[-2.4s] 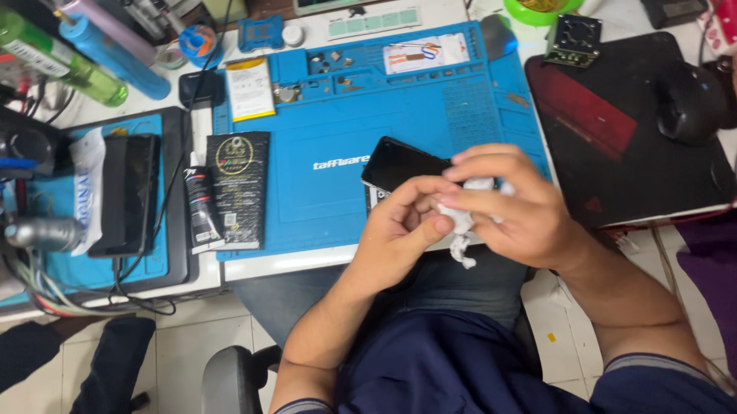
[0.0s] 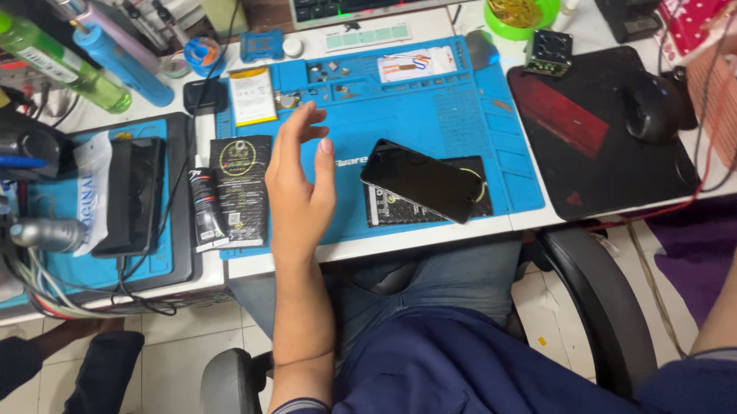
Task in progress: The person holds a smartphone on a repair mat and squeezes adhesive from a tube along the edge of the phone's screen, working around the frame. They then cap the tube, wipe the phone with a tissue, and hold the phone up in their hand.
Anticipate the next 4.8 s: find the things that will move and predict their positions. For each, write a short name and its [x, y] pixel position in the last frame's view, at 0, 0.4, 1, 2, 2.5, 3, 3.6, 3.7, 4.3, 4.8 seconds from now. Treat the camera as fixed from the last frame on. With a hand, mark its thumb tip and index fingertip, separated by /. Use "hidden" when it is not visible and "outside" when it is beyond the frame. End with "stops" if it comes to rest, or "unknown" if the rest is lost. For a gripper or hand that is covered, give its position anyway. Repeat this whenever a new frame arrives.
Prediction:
smooth white tissue sheet: hidden [673, 51] [486, 174] [456, 178] [484, 158] [490, 166] [480, 178] [450, 188] [425, 152] [433, 150]
left hand: [326, 142]/[310, 104] [368, 166]/[347, 117] [425, 194]/[413, 122] [380, 188]/[352, 133] [381, 189]/[367, 148] [378, 185]/[372, 161] [391, 170]/[399, 146] [410, 159]/[428, 130] [363, 66]/[392, 76] [422, 160]/[415, 103]

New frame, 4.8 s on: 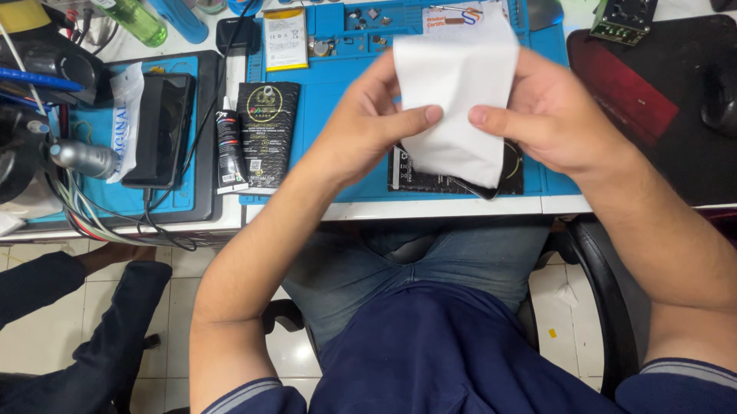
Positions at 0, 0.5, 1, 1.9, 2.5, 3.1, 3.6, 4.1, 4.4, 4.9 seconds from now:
smooth white tissue sheet: [455, 106] [466, 135] [465, 118] [446, 109] [445, 122] [456, 113] [559, 92] [570, 198] [562, 203] [563, 201]
black smartphone: [474, 187] [474, 187] [474, 187] [474, 187] [474, 187] [474, 187] [474, 187] [474, 187] [474, 187] [432, 123]
left hand: [441, 115]/[443, 51] [416, 101]/[424, 95] [399, 84]/[412, 82] [401, 91]/[406, 54] [399, 114]/[409, 105] [405, 121]/[417, 105] [458, 148]/[460, 123] [347, 116]/[351, 121] [375, 122]/[366, 109] [449, 131]/[409, 100]
right hand: [479, 115]/[464, 68] [525, 87]/[526, 79] [543, 68]/[542, 59] [474, 120]/[454, 71] [500, 111]/[492, 102] [541, 78]/[529, 47] [595, 71]/[542, 54] [575, 169]/[536, 162] [565, 175]/[530, 163] [567, 172]/[532, 160]

